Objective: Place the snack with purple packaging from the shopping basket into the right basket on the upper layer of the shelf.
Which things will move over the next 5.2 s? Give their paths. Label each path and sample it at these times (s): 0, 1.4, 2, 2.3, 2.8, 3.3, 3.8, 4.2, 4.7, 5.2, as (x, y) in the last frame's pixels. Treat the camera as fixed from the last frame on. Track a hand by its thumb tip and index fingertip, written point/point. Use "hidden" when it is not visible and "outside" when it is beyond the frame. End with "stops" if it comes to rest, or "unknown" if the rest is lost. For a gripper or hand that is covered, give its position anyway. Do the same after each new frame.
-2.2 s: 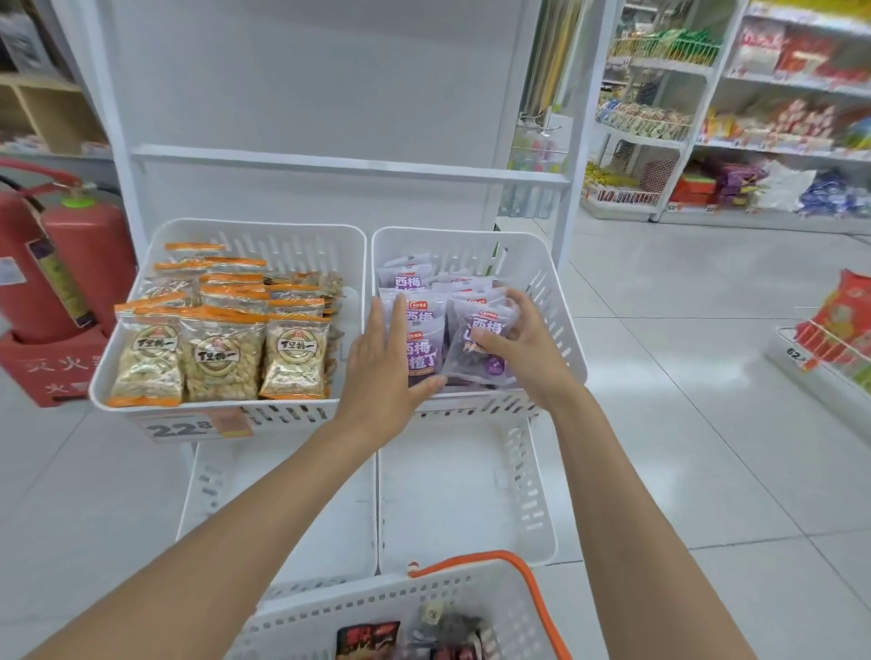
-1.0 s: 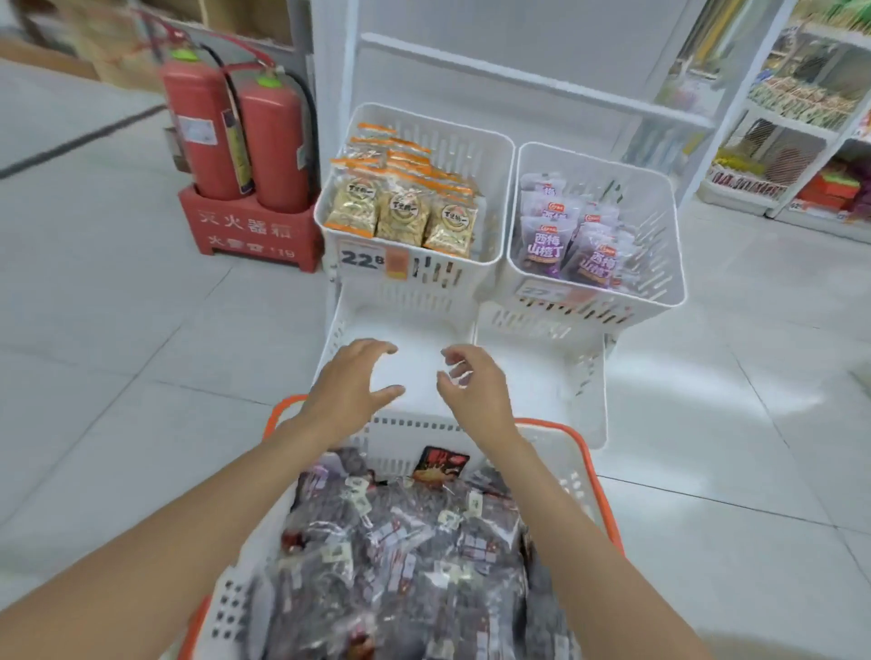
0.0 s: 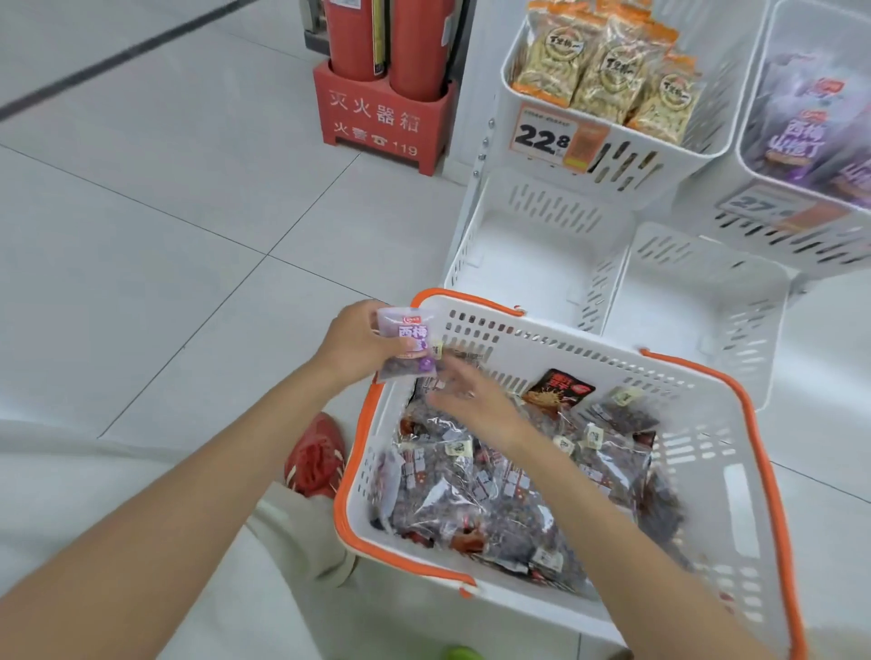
purple snack packet: (407, 342) outside outside outside outside stops
left hand: (415, 348)/(402, 325) (851, 207)/(814, 225) (868, 157)/outside (870, 154)/(862, 101) outside/(850, 107) (868, 149)/(840, 108) (869, 141)/(829, 45) (668, 269)/(662, 223) (514, 389)/(510, 350) (565, 443)/(543, 394)
right hand: (425, 394)/(429, 359) (826, 255)/(844, 209) outside outside outside outside/(852, 57) outside (704, 275)/(701, 259) (586, 450)/(606, 419) (572, 417)/(565, 392)

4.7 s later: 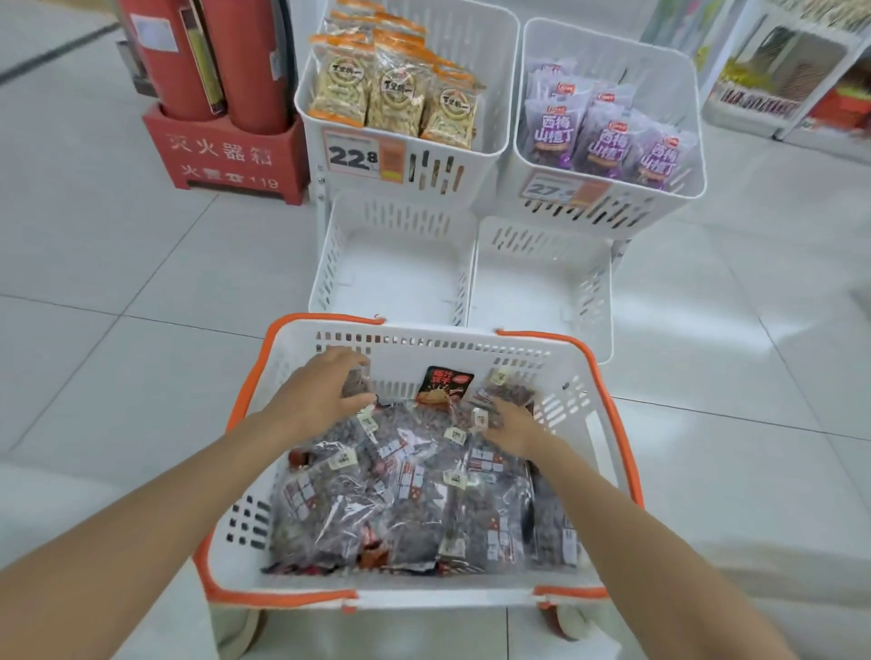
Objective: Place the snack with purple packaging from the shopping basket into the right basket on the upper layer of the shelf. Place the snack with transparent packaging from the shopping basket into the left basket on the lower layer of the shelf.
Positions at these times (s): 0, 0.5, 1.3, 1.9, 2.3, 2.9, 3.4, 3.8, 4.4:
clear packet of dark snacks: (425, 429) (430, 417) (399, 391) (380, 268) (371, 287) (350, 317) (354, 309) stops
pair of clear packets of dark snacks: hidden hidden hidden hidden hidden hidden hidden (331, 487) (332, 408)
left hand: (377, 395)/(371, 358) (434, 434)/(416, 393) (413, 408)/(384, 369) (380, 290)/(372, 255) (360, 302)/(360, 271) (338, 320)/(341, 299) (338, 312)/(336, 303) (339, 409)/(339, 380) (334, 407)/(318, 379)
right hand: (473, 434)/(489, 401) (435, 408)/(429, 386) (398, 381)/(399, 338) (391, 275)/(404, 245) (380, 299)/(386, 277) (358, 326)/(360, 313) (388, 351)/(382, 338) (341, 482)/(355, 456) (399, 454)/(407, 417)

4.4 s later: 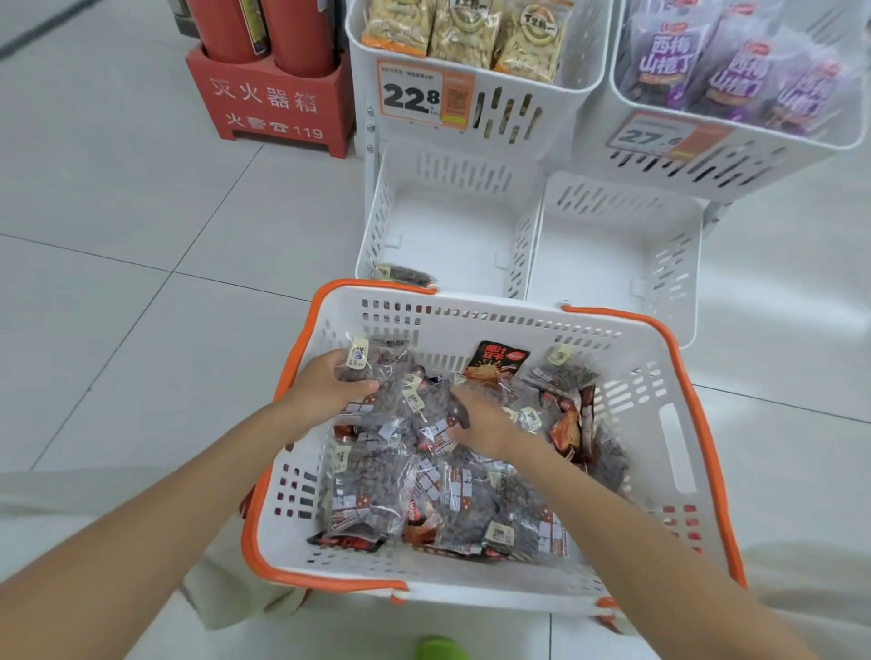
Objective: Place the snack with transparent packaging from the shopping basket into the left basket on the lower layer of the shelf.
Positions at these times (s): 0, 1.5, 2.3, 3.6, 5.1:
pair of clear packets of dark snacks: (378, 381) (432, 211) (407, 260) stops
pair of clear packets of dark snacks: hidden hidden hidden (386, 403) (446, 404)
left hand: (381, 380)/(364, 349) (424, 224)/(404, 199) (386, 246)/(388, 234) (390, 285)/(399, 270) (439, 406)/(408, 381)
right hand: (446, 431)/(455, 391) (444, 226)/(454, 200) (422, 255)/(425, 241) (447, 293)/(439, 268) (532, 499)/(534, 488)

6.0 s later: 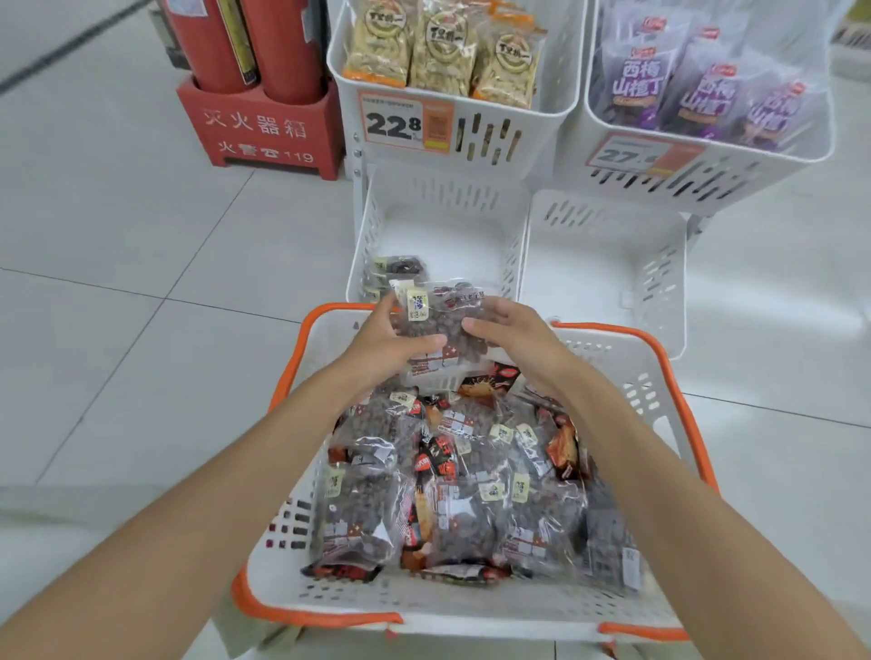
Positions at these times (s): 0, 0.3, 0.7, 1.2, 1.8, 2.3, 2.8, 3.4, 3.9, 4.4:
pair of clear packets of dark snacks: (440, 324) (430, 235) (415, 238) (399, 250) stops
pair of clear packets of dark snacks: hidden (380, 428) (380, 428) (380, 428) (379, 428) (380, 376) (320, 361) (383, 337) (428, 258) (438, 213)
left hand: (446, 335)/(399, 291) (421, 259)/(397, 213) (398, 254)/(392, 217) (384, 250)/(378, 226) (335, 369)/(328, 340) (393, 410)/(365, 317) (326, 374)/(317, 351) (402, 371)/(396, 338) (444, 289)/(423, 244) (409, 258)/(360, 197)
right hand: (461, 325)/(464, 306) (445, 251)/(457, 225) (421, 253)/(431, 229) (406, 256)/(415, 234) (388, 407)/(414, 379) (388, 378)/(394, 314) (365, 507)/(368, 478) (391, 344)/(405, 290) (440, 271)/(446, 245) (438, 229)/(449, 211)

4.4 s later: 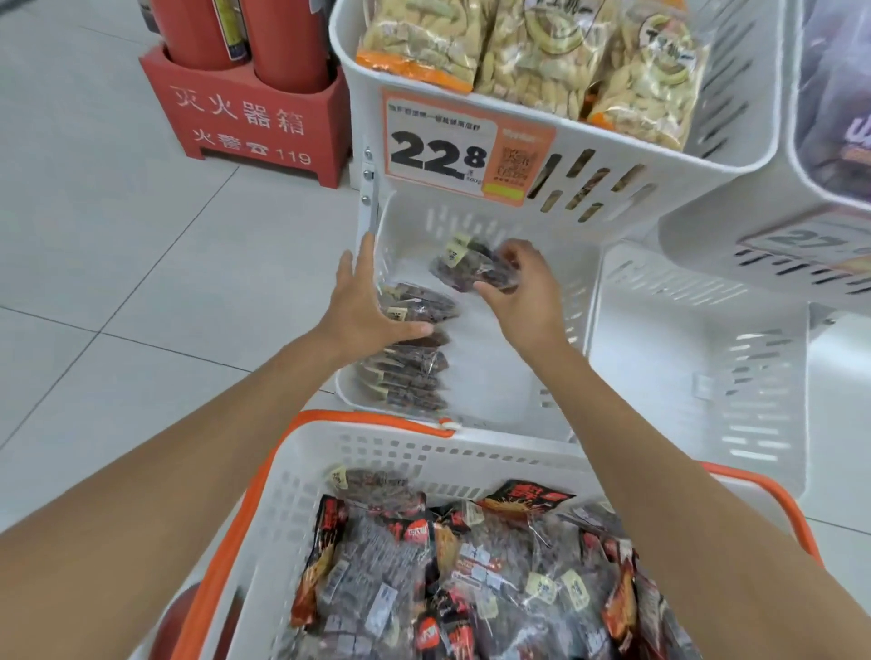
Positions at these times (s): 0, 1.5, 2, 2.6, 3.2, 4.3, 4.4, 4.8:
pair of clear packets of dark snacks: (475, 265) (425, 271) stops
pair of clear packets of dark snacks: hidden (373, 617) (425, 611) (437, 582) (404, 561) (478, 568) (476, 555) (523, 432)
left hand: (431, 328)/(368, 234) (359, 557)/(353, 492) outside/(416, 530) (459, 606)/(403, 517) (424, 582)/(363, 506) (535, 657)/(447, 511) (496, 599)/(446, 498) (496, 462)/(494, 358)
right hand: (474, 287)/(491, 264) (383, 634)/(392, 531) (450, 576)/(434, 570) (536, 627)/(549, 539) (523, 615)/(525, 567) (484, 574)/(502, 510) (500, 578)/(546, 453) (532, 473)/(514, 419)

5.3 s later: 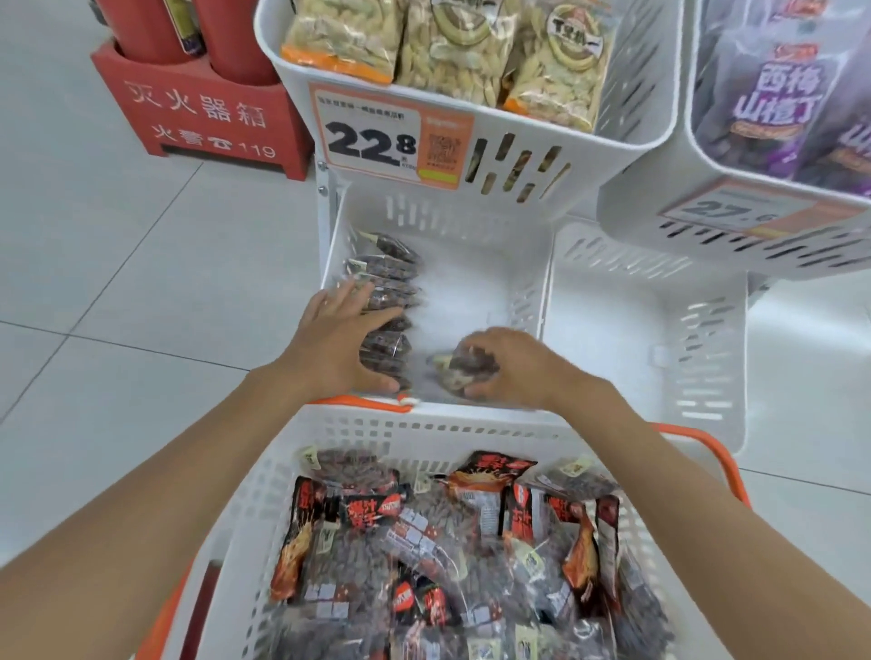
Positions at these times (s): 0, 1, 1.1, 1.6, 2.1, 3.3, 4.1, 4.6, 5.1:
pair of clear packets of dark snacks: (461, 369) (447, 378) stops
pair of clear packets of dark snacks: (433, 538) (433, 538) (433, 538) (433, 538) (399, 560) (427, 573) (474, 318) (451, 334) (451, 341)
left hand: (404, 387)/(402, 299) (396, 368)/(403, 309) (396, 360)/(401, 311) (374, 504)/(373, 471) (362, 554)/(354, 509) (457, 582)/(384, 468) (408, 361)/(399, 270) (398, 375)/(395, 284) (397, 347)/(396, 280)
right hand: (460, 392)/(456, 359) (438, 387)/(446, 353) (445, 375)/(452, 335) (417, 545)/(430, 489) (419, 566)/(437, 508) (419, 554)/(418, 479) (483, 331)/(483, 295) (438, 354)/(446, 299) (451, 352)/(454, 296)

